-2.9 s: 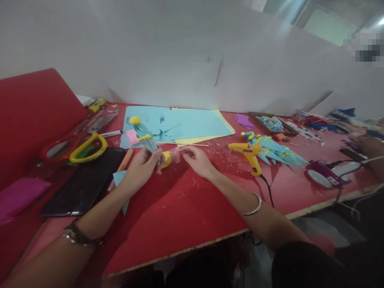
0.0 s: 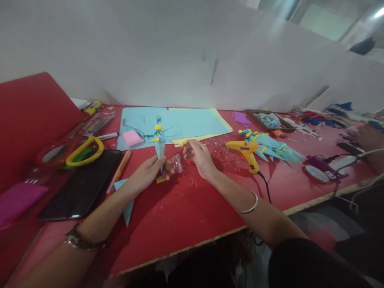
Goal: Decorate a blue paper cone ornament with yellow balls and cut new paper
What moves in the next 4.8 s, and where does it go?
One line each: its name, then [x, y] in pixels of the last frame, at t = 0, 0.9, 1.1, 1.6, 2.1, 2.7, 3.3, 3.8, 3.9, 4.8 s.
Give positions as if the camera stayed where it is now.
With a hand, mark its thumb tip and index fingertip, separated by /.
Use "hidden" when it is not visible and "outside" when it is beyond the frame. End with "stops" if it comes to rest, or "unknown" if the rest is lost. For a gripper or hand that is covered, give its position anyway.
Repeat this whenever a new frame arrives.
blue paper cone ornament with yellow balls: [160, 146] [160, 144] [160, 144] [160, 145] [160, 143] [160, 149] [163, 150] [172, 155] [172, 155] [166, 153]
clear plastic bag of yellow balls: [169, 170] [167, 171] [168, 171] [168, 171] [168, 170] [173, 165] [173, 166] [174, 165] [174, 164] [176, 162]
small yellow ball: [183, 145] [172, 155] [174, 154] [174, 154] [176, 151] [177, 147] [180, 146] [181, 145] stops
left hand: [170, 156]/[170, 169] [169, 155]/[169, 169] [168, 155]/[169, 168] [170, 155]/[169, 170] [170, 154]/[169, 170] [175, 164]/[172, 173] [171, 162]/[170, 168] [173, 165]/[179, 160] [173, 166]/[179, 161] [174, 165]/[171, 173]
right hand: [189, 141]/[185, 146] [173, 156]/[176, 156] [174, 156]/[178, 153] [173, 155]/[176, 152] [176, 149]/[179, 154] [178, 148]/[176, 150] [179, 148]/[172, 142] [168, 161]/[168, 155] [168, 162]/[167, 154] [185, 142]/[178, 137]

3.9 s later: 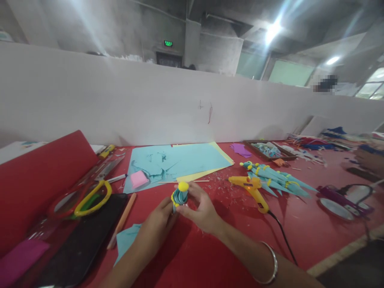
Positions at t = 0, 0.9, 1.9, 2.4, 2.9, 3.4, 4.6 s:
blue paper cone ornament with yellow balls: [179, 198] [173, 196] [171, 197] [175, 197] [176, 199] [177, 200] [161, 190]
clear plastic bag of yellow balls: [181, 207] [183, 205] [182, 204] [184, 206] [168, 206] [169, 207] [173, 212]
small yellow ball: [187, 186] [189, 184] [186, 188] [183, 193] [179, 196] [180, 198] hidden
left hand: [180, 209]/[186, 202] [181, 209]/[178, 218] [184, 210]/[184, 215] [186, 214]/[184, 220] [187, 214]/[182, 224] [188, 217]/[182, 224] [173, 198]/[170, 207]
right hand: [175, 208]/[175, 199] [191, 184]/[184, 179] [187, 190]/[183, 185] [185, 196]/[179, 193] [184, 198]/[177, 195] [183, 198]/[182, 195] [182, 205]/[183, 205]

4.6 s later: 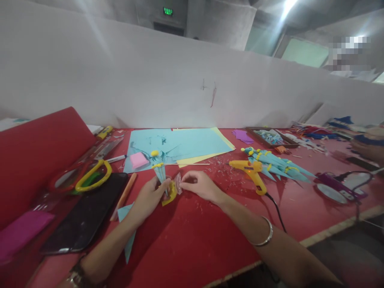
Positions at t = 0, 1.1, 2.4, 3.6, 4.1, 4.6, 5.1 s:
blue paper cone ornament with yellow balls: [160, 170] [162, 172] [167, 173] stops
small yellow ball: hidden hidden [185, 170] [186, 169] [189, 168] [198, 190] [208, 218]
left hand: [172, 178]/[169, 187] [174, 179]/[170, 190] [177, 183]/[172, 194] stops
right hand: [180, 185]/[182, 185] [177, 191]/[175, 197] [188, 168]/[186, 171] [187, 169]/[189, 170] [190, 167]/[193, 169] [193, 164]/[194, 165] [193, 170]/[188, 171]

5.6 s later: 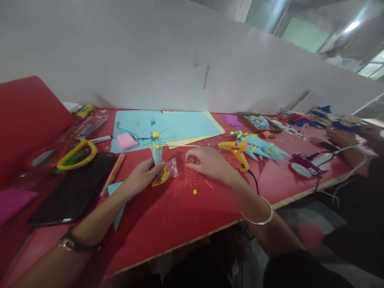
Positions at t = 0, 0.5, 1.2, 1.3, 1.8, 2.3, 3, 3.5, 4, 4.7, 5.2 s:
blue paper cone ornament with yellow balls: [157, 153] [157, 153] [155, 154] [156, 154] [159, 155] [163, 158] [163, 159] [157, 161] [159, 164] stops
clear plastic bag of yellow balls: [166, 174] [165, 174] [165, 174] [165, 174] [167, 174] [171, 168] [173, 166] [172, 166] [171, 169] [170, 172] hidden
small yellow ball: [195, 192] [194, 190] [192, 188] [191, 173] [173, 151] [175, 150] [177, 149] [170, 147] [165, 154] [161, 163] [162, 164]
left hand: [167, 163]/[161, 174] [167, 164]/[160, 172] [167, 164]/[161, 173] [167, 164]/[161, 172] [169, 167]/[167, 172] [173, 173]/[173, 175] [175, 173]/[175, 177] [175, 174]/[172, 185] [174, 182]/[173, 190] stops
right hand: [189, 165]/[189, 166] [194, 192]/[194, 196] [196, 187]/[192, 191] [197, 174]/[190, 177] [175, 150]/[174, 149] [181, 146]/[176, 149] [180, 151]/[175, 151] [179, 151]/[169, 147] [174, 158]/[164, 157] [167, 164]/[160, 163] [167, 162]/[162, 163]

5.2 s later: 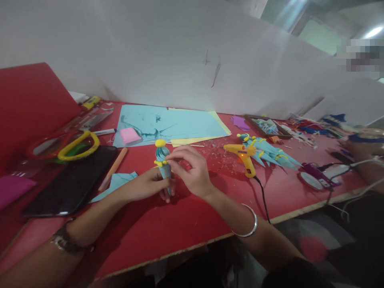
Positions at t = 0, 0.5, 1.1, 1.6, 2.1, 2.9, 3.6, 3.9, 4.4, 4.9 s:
blue paper cone ornament with yellow balls: [164, 164] [165, 165] [165, 166] [150, 151] stops
left hand: [176, 183]/[173, 192] [178, 184]/[175, 194] [178, 184]/[175, 193] [167, 160]/[163, 171] [167, 160]/[164, 172] [165, 161]/[162, 173] [166, 163]/[164, 177] stops
right hand: [170, 160]/[166, 161] [164, 167]/[168, 163] [164, 167]/[167, 162] [181, 165]/[180, 167] [172, 168]/[169, 170] [172, 169]/[169, 171] [167, 173]/[166, 174] [169, 171]/[169, 174] [184, 145]/[183, 148] [182, 148]/[185, 147]

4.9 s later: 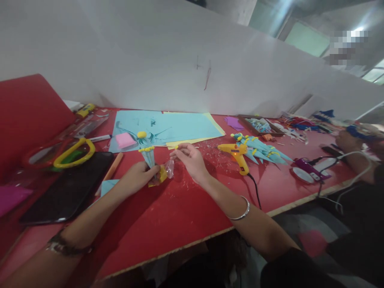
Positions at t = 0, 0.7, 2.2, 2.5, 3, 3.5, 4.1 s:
blue paper cone ornament with yellow balls: [148, 154] [148, 154] [149, 155] [149, 155] [149, 155] [158, 155] [164, 165]
left hand: [163, 167]/[159, 179] [163, 167]/[159, 178] [163, 167]/[159, 178] [164, 166]/[159, 179] [164, 166]/[159, 178] [170, 174]/[162, 186] [171, 170]/[163, 169]
right hand: [175, 150]/[179, 149] [176, 148]/[178, 151] [177, 148]/[171, 150] [175, 152]/[173, 148] [174, 152]/[173, 151] [179, 148]/[174, 145] [170, 155]/[164, 156]

